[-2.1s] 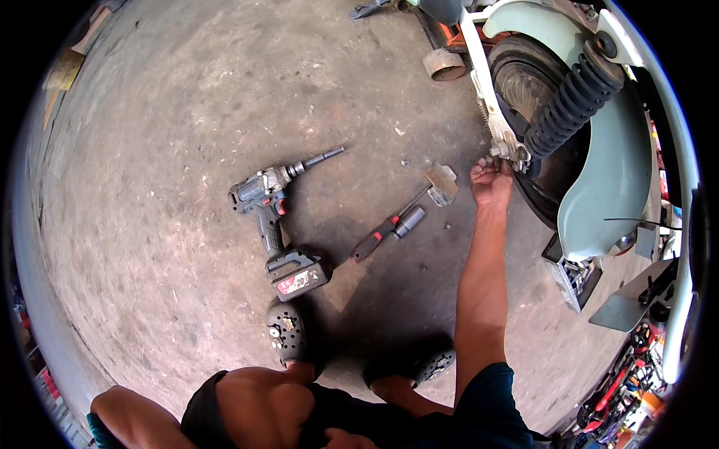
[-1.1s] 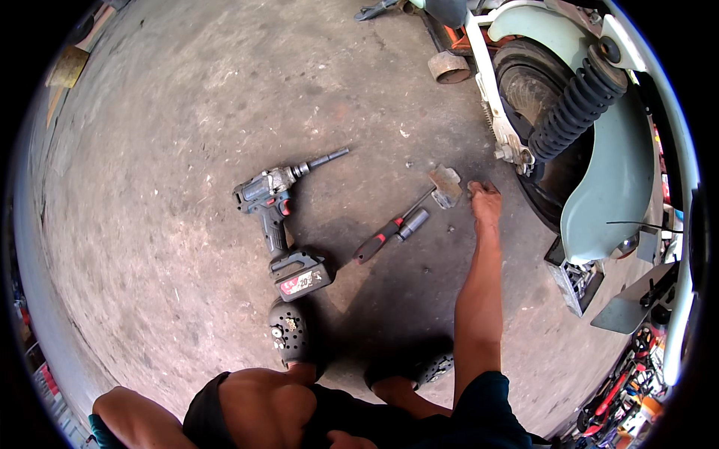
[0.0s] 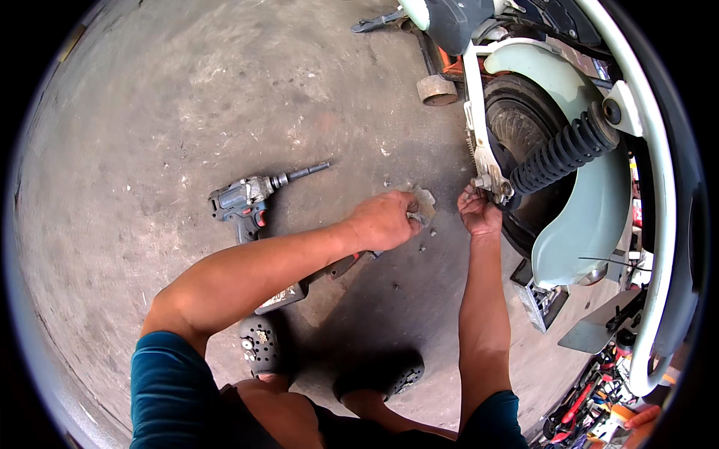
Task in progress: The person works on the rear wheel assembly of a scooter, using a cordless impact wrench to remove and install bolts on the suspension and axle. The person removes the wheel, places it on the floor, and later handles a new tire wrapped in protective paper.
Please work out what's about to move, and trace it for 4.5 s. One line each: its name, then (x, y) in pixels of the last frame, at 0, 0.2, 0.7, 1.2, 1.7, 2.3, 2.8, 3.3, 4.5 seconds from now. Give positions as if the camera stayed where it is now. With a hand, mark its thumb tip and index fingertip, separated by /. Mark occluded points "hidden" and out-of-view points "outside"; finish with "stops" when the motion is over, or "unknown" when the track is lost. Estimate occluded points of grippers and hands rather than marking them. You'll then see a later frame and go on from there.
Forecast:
thin coil spring: (470, 144) (470, 144) (471, 149) (469, 142) (454, 184) (408, 186) hidden hidden (391, 189)
small metal barrel pin: hidden hidden hidden hidden (482, 214) (446, 217) (462, 248) stops
left hand: (420, 237)/(414, 221) (471, 187)/(465, 183) (480, 166)/(482, 170) (474, 157)/(467, 157) (452, 201)/(447, 197) (408, 207)/(407, 195) (474, 102)/(473, 104) (475, 104)/(478, 109) (264, 178)/(246, 153)
right hand: (494, 185)/(482, 184) (498, 192)/(485, 187) (499, 195)/(485, 188) (498, 196)/(485, 189) (496, 202)/(484, 194) (455, 205)/(454, 202) (485, 128)/(509, 112) (484, 135)/(500, 117) (392, 204)/(409, 191)

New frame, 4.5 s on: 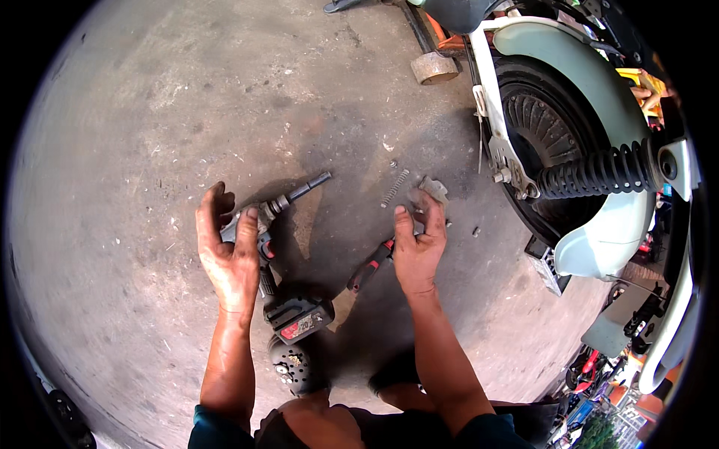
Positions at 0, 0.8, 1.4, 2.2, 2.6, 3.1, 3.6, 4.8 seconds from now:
cordless impact wrench: (265, 253) (282, 300) (283, 299) (289, 324) (319, 310) (320, 314) (378, 297) (419, 234)
long slim socket: (306, 187) (335, 211) (340, 187) (268, 196) stops
thick deep socket: (399, 243) (399, 243) (399, 243) (397, 226) (390, 253) (383, 257) (457, 243) (480, 180)
left hand: (253, 214)/(224, 189) (312, 323)/(308, 300) (311, 321)/(305, 302) (306, 347)/(313, 318) (338, 338)/(342, 314) (342, 340)/(343, 319) (406, 323)/(411, 300) (431, 244)/(442, 240)
right hand: (400, 208)/(416, 191) (342, 184)/(331, 199) (346, 198)/(359, 179) (387, 231)/(409, 225) (405, 225)/(398, 232) (402, 224)/(395, 233) (474, 222)/(471, 221) (472, 169)/(466, 169)

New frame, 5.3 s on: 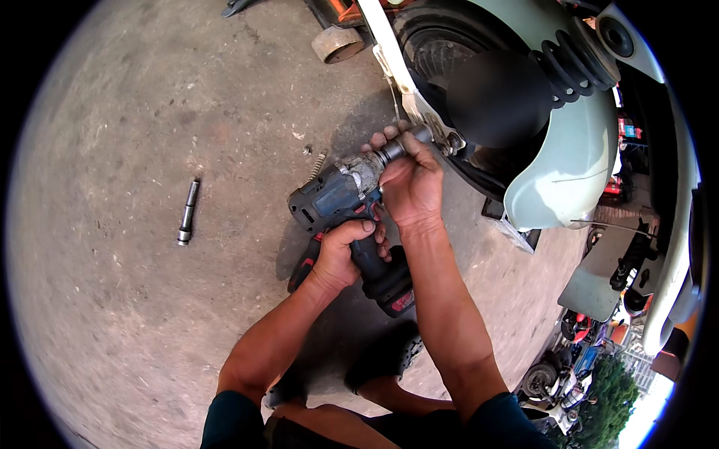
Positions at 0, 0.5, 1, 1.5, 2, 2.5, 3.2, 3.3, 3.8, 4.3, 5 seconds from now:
cordless impact wrench: (351, 216) (351, 213) (348, 212) (345, 210) (341, 213) (299, 254) (203, 302) (202, 300) (203, 289) (192, 284) (192, 284)
thick deep socket: (407, 141) (410, 142) (411, 141) (411, 141) (404, 143) (371, 195) (216, 221) stops
left hand: (368, 224)/(380, 216) (367, 225)/(377, 215) (365, 223)/(375, 214) (361, 221)/(373, 212) (355, 223)/(368, 214) (311, 270)/(330, 257) (197, 297)/(215, 284) (198, 295)/(214, 283) (179, 291)/(181, 300) (234, 285)/(233, 284) (237, 281)/(237, 281)
right hand: (413, 136)/(405, 126) (437, 143)/(416, 123) (438, 144)/(418, 127) (439, 144)/(418, 127) (435, 143)/(416, 128) (420, 160)/(393, 148) (420, 141)/(408, 126) (421, 141)/(409, 123) (426, 148)/(404, 128) (426, 139)/(414, 125) (428, 140)/(418, 121)

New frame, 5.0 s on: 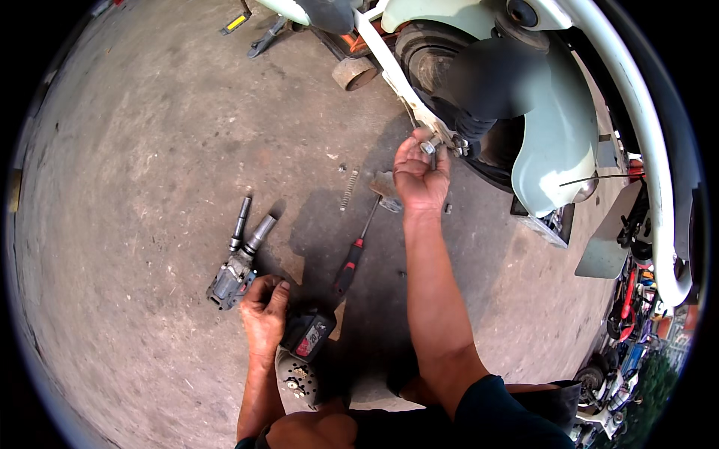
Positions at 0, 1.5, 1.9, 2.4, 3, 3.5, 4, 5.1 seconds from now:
large axle nut: (428, 147) (430, 146) (426, 146) (422, 155) (385, 230) (384, 231) (384, 231) hidden
left hand: (283, 284)/(283, 284) (298, 283)/(299, 284) (302, 284)/(302, 285) (309, 285)/(309, 284) (308, 281)/(307, 281) (355, 414)/(340, 398) unknown
right hand: (442, 147)/(429, 130) (440, 153)/(425, 135) (433, 160)/(415, 145) (434, 147)/(426, 139) (384, 236)/(387, 225) (378, 324)/(384, 302) outside (622, 309)/(616, 304)

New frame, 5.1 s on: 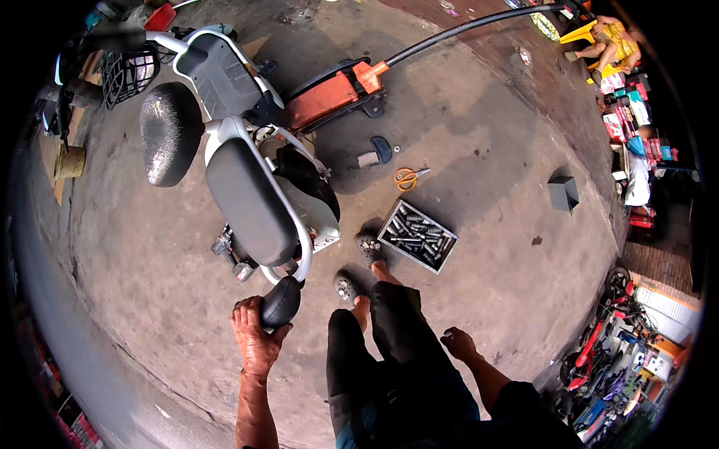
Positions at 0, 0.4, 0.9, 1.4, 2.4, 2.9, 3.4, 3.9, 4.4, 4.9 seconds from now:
scooter wheel with hub motor: (306, 180) (306, 180) (306, 183) (297, 189) (328, 198) (324, 199) (331, 200) (351, 198) (365, 191) (357, 170)
left hand: (290, 329)/(261, 298) (296, 330)/(254, 307) (284, 324)/(247, 309) (353, 273)/(330, 262) (260, 308)/(247, 306) (285, 231)/(290, 222) (292, 220)/(297, 210) (329, 219)/(336, 211) (354, 220)/(363, 211) (359, 199)/(365, 196)
right hand: (444, 336)/(448, 331) (438, 208)/(444, 201) (336, 192)/(345, 187) (331, 208)/(317, 206) (351, 214)/(344, 213) (352, 202)/(338, 203) (361, 200)/(352, 200) (388, 188)/(385, 187) (390, 183)/(392, 182) (358, 140)/(360, 146)

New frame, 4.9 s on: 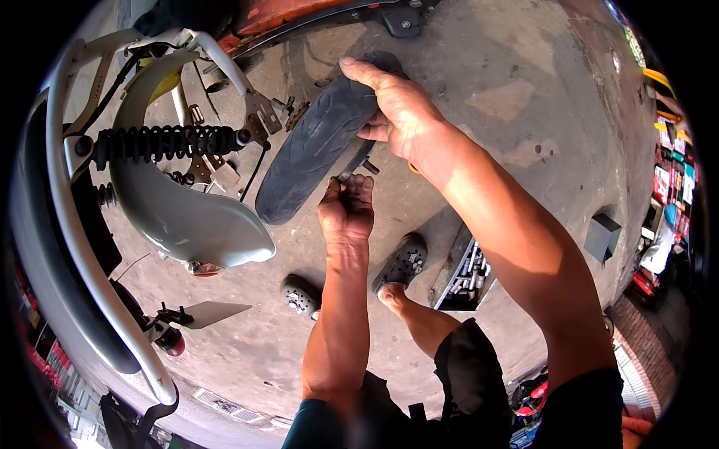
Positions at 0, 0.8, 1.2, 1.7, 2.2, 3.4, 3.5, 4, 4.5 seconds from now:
scooter wheel with hub motor: (326, 137) (354, 136) (338, 123) (339, 63) (348, 110) (376, 117) (370, 122) (323, 116) (313, 125)
left hand: (331, 179)/(342, 177) (367, 220)/(330, 189) (370, 210)/(335, 186) (376, 148)/(323, 133) (382, 185)/(333, 174) (392, 172)/(352, 181) (395, 180)/(338, 196) (351, 173)/(295, 194) (331, 173)/(284, 197)
right hand: (345, 66)/(349, 82) (382, 96)/(387, 103) (417, 165)/(356, 106) (366, 54)/(318, 59) (387, 100)/(325, 107) (399, 73)/(351, 43) (405, 76)/(352, 37) (344, 65)/(299, 40) (332, 83)/(280, 67)

